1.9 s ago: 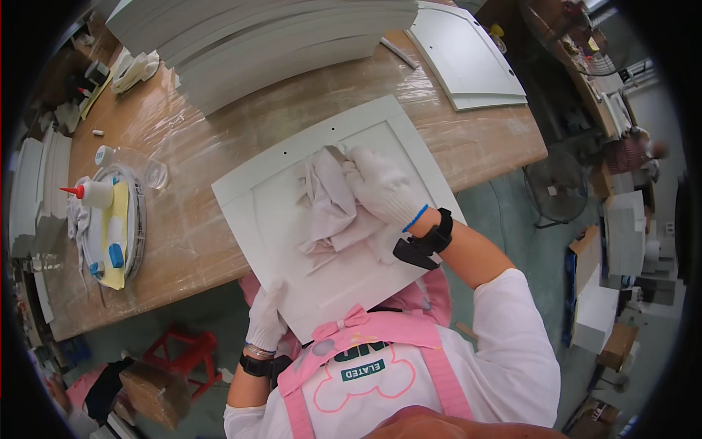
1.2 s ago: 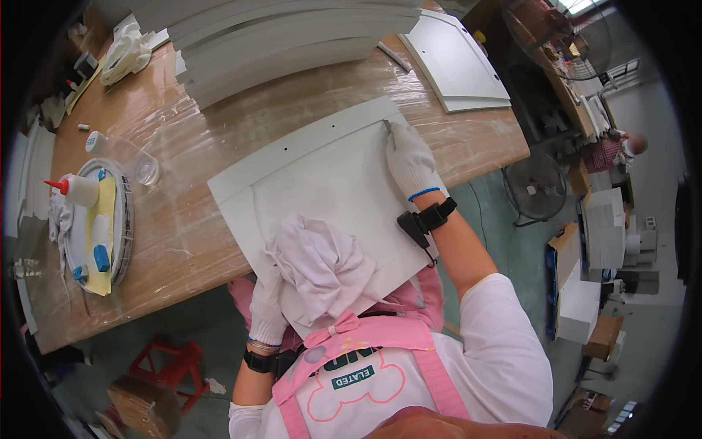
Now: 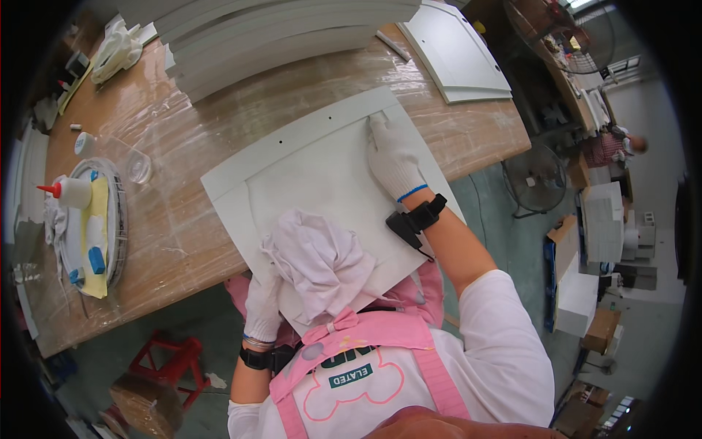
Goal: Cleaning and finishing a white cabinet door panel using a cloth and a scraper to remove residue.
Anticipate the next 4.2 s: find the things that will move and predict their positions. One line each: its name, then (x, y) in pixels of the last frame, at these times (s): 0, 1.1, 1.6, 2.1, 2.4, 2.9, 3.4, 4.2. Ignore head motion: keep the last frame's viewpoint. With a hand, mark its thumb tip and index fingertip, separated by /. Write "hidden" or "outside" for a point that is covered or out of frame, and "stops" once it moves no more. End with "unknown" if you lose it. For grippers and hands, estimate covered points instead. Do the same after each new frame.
flat metal scraper blade: (370, 123) (381, 119) (329, 144) (320, 148) (346, 139) (301, 161) (287, 168) (259, 182)
left hand: (273, 268)/(273, 254) (274, 267)/(274, 255) (275, 264)/(276, 248) (279, 261)/(280, 248) (282, 260)/(281, 246) stops
right hand: (376, 136)/(376, 121) (383, 128)/(383, 117) (337, 159)/(340, 134) (327, 161)/(328, 142) (336, 155)/(339, 136) (304, 180)/(301, 162) (297, 194)/(300, 168) (279, 203)/(274, 177)

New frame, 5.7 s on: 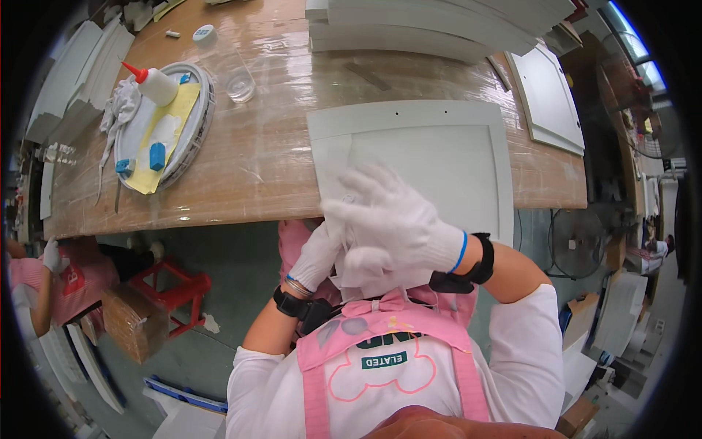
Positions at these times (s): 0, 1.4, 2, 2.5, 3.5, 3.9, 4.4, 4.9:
white cabinet door panel: (411, 184) (409, 191) (415, 192) (427, 192) (420, 191) (402, 204) (408, 175) (409, 137)
white cleaning cloth: (362, 267) (477, 242) (465, 270) (371, 300) (480, 274) (452, 301) (449, 273) (499, 260)
left hand: (342, 217)/(351, 214) (324, 216)/(344, 201) (333, 241)/(340, 221) (353, 255)/(355, 233) (338, 235)/(342, 213) (305, 215)/(321, 209) (324, 264)/(328, 244) (237, 149)/(215, 135)
right hand: (356, 233)/(338, 190) (474, 259)/(460, 236) (476, 272)/(479, 262) (391, 307)/(380, 298) (489, 274)/(483, 269) (464, 281)/(454, 280) (469, 246)/(458, 250) (528, 232)/(507, 226)

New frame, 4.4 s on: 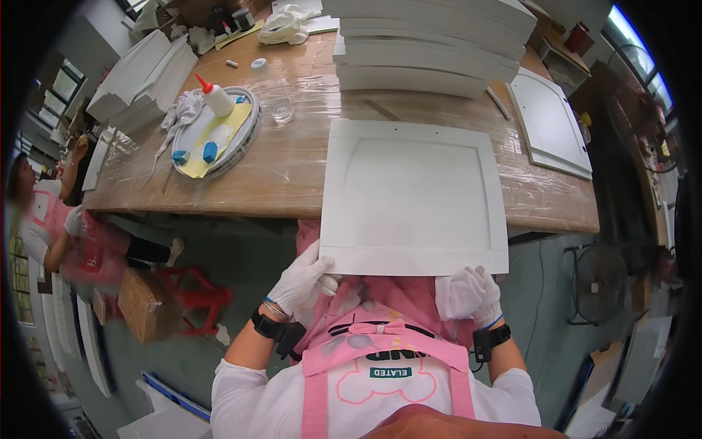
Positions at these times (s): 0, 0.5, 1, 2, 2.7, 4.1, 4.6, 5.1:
white cabinet door panel: (415, 194) (415, 160) stops
white cleaning cloth: (455, 296) (497, 267) (439, 144) (441, 142) (438, 140) (440, 135) (438, 137) (423, 153)
clear plastic bottle with white cap: (273, 92) (273, 92) (274, 93) (289, 218) (291, 220) (301, 119) (302, 135) (269, 119)
left hand: (331, 258)/(338, 246) (274, 150)/(259, 142) (282, 89)/(256, 79) (295, 220)/(309, 188) (295, 220)/(310, 192) (310, 117)/(315, 103) (310, 137)/(316, 116) (290, 118)/(260, 107)
right hand: (473, 266)/(462, 268) (519, 231)/(501, 232) (435, 167)/(444, 133) (437, 155)/(442, 138) (437, 157)/(442, 139) (439, 158)/(442, 140) (439, 162)/(440, 143) (424, 170)/(422, 158)

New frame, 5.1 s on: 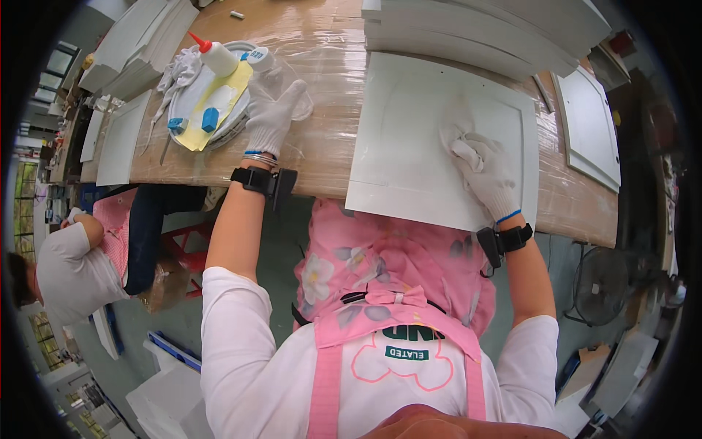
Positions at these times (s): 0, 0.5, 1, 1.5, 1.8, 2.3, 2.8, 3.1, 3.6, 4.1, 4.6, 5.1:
white cleaning cloth: (461, 137) (412, 158) (396, 142) (370, 143) (366, 145) (367, 168) (402, 140) (375, 181) (380, 107) (382, 122) (382, 106) (379, 91)
left hand: (306, 81)/(269, 66) (328, 185)/(331, 190) (359, 193)/(368, 213) (359, 197)/(375, 212) (362, 198)/(375, 213) (364, 204)/(376, 210) (362, 207)/(375, 208) (369, 223)/(376, 237) (384, 211)/(388, 230) (383, 209)/(388, 228) (383, 207)/(389, 228) (384, 216)/(386, 235)
right hand: (459, 156)/(459, 142) (413, 171)/(413, 149) (381, 172)/(387, 165) (357, 163)/(365, 159) (357, 179)/(359, 170) (360, 207)/(362, 200) (389, 139)/(391, 138) (362, 165)/(372, 152) (362, 118)/(378, 115) (378, 136)/(377, 133) (378, 122)/(379, 117) (363, 95)/(377, 95)

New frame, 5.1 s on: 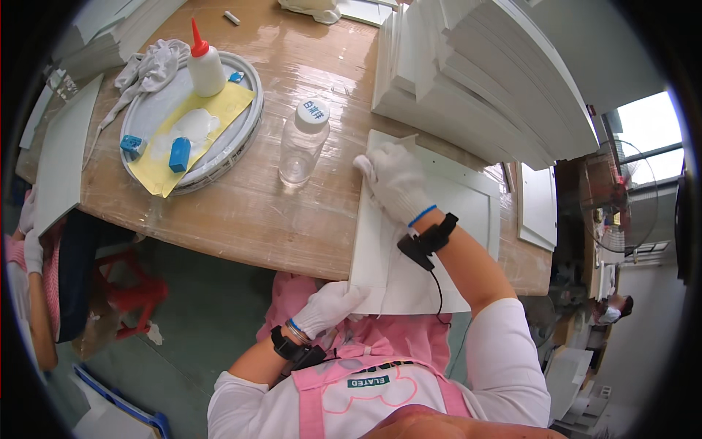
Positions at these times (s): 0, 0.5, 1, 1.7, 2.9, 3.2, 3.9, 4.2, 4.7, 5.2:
white cleaning cloth: (378, 162) (377, 149) (378, 131) (375, 174) (376, 211) (375, 213) (388, 227) (390, 233) (410, 170) (409, 186)
right hand: (362, 163)/(372, 165) (363, 147)/(372, 149) (370, 154)/(376, 136) (361, 170)/(371, 167) (363, 213)/(373, 207) (363, 213)/(373, 210) (371, 243)/(376, 234) (373, 256)/(375, 247) (398, 172)/(399, 167) (419, 168)/(426, 149)

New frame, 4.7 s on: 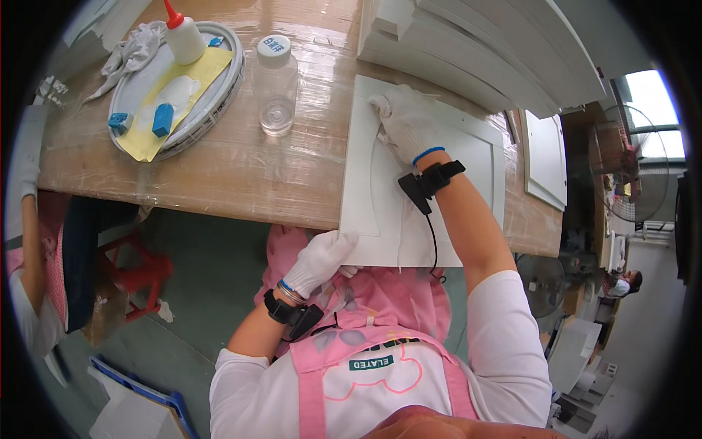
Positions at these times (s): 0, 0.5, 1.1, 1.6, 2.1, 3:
white cabinet door panel: (426, 173) (424, 176) (421, 179) (421, 179) (415, 182) (408, 181)
white cleaning cloth: (389, 115) (389, 131) (360, 160) (401, 109) (429, 227) (525, 249)
left hand: (351, 232)/(357, 251) (348, 234)/(352, 255) (341, 236)/(345, 254) (315, 239)/(341, 249) (278, 239)/(330, 241) (313, 227)/(316, 223)
right hand: (376, 118)/(377, 114) (398, 112)/(403, 92) (355, 149)/(359, 127) (408, 115)/(428, 88) (440, 218)/(425, 199) (514, 242)/(517, 236)

